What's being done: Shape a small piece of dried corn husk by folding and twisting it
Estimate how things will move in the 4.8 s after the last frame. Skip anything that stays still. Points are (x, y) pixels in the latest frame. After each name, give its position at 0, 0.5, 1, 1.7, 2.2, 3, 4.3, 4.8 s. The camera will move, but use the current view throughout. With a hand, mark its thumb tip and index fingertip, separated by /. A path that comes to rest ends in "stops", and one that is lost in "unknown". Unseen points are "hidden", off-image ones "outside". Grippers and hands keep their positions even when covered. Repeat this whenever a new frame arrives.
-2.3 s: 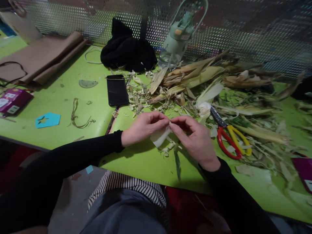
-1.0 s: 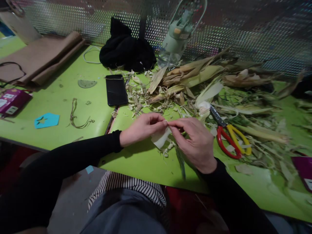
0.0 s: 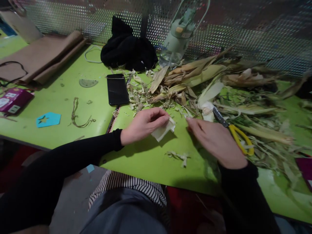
small pale piece of dried corn husk: (164, 129) (164, 132) (167, 136) (167, 136) (166, 137) (168, 138) (167, 139) (167, 140)
left hand: (169, 117)/(167, 122) (171, 120)/(168, 124) (174, 125)/(171, 126) (177, 124)/(166, 130) (172, 124)/(169, 128) (177, 124)/(168, 130) (169, 130)/(165, 130) (169, 132)/(166, 132)
right hand: (184, 119)/(194, 134) (168, 125)/(170, 122) (172, 125)/(171, 123) (173, 130)/(166, 129) (172, 127)/(172, 126) (175, 129)/(173, 129) (175, 130)/(173, 130) (170, 128)/(172, 127)

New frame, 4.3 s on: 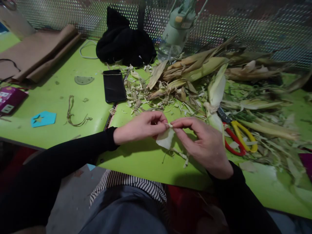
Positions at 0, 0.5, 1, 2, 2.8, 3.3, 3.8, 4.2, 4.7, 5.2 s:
left hand: (168, 127)/(165, 128) (169, 130)/(165, 130) (179, 127)/(167, 130) (174, 123)/(169, 123) (173, 127)/(172, 124) (173, 128)/(172, 126) (175, 127)/(171, 124) (173, 129)/(170, 125) (177, 129)/(171, 123) (172, 126)/(170, 123)

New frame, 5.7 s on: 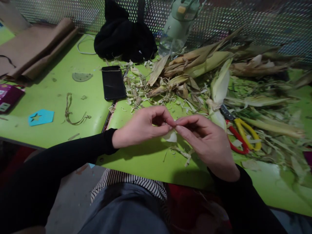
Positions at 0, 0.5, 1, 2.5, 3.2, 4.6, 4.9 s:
small pale piece of dried corn husk: (172, 134) (174, 129) (176, 129) (178, 132) (177, 131) (176, 126) (175, 126)
left hand: (174, 128)/(172, 126) (177, 125)/(173, 120) (179, 125)/(176, 121) (175, 128)/(174, 124) (181, 127)/(173, 123) (179, 125)/(174, 120) (178, 124)/(173, 121)
right hand: (175, 126)/(176, 126) (174, 126)/(175, 122) (175, 125)/(178, 123) (183, 122)/(183, 125) (177, 124)/(179, 121) (177, 124)/(176, 119) (178, 124)/(176, 121)

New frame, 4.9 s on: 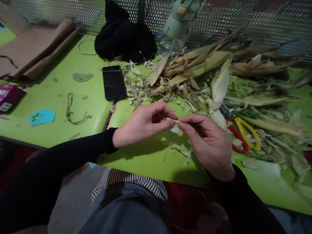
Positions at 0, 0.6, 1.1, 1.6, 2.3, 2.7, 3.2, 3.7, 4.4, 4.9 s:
small pale piece of dried corn husk: (175, 125) (174, 128) (173, 125) (175, 127) (175, 126) (175, 125) (175, 123) (179, 122) (178, 117) (184, 115)
left hand: (178, 123)/(174, 120) (176, 124)/(170, 122) (177, 125)/(174, 122) (176, 126)/(172, 123) (174, 127)/(172, 125) (174, 126)/(172, 124) (177, 126)/(172, 129) (179, 127)/(176, 129) (184, 124)/(177, 117) (184, 115)/(178, 115)
right hand: (178, 123)/(177, 121) (175, 126)/(175, 126) (174, 126)/(176, 123) (176, 127)/(177, 127) (178, 127)/(178, 126) (177, 126)/(178, 125) (175, 124)/(177, 119) (175, 123)/(176, 121) (183, 112)/(183, 113) (185, 114)/(185, 113)

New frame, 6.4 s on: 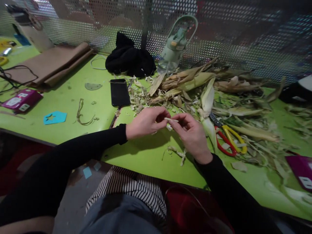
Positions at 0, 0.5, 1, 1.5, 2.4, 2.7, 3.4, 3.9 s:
small pale piece of dried corn husk: (170, 122) (172, 121) (169, 127) (166, 132) (167, 128) (166, 127) (168, 128) (168, 125)
left hand: (167, 121)/(167, 120) (177, 120)/(171, 122) (171, 127)/(164, 131) (167, 133)/(164, 136) (168, 128)/(164, 131) (166, 129)/(164, 130) (170, 129)/(165, 133) (168, 128)/(164, 129)
right hand: (168, 121)/(170, 120) (175, 120)/(176, 120) (168, 125)/(169, 126) (165, 130)/(164, 131) (167, 126)/(167, 126) (165, 126)/(167, 126) (167, 125)/(168, 127) (188, 115)/(186, 113)

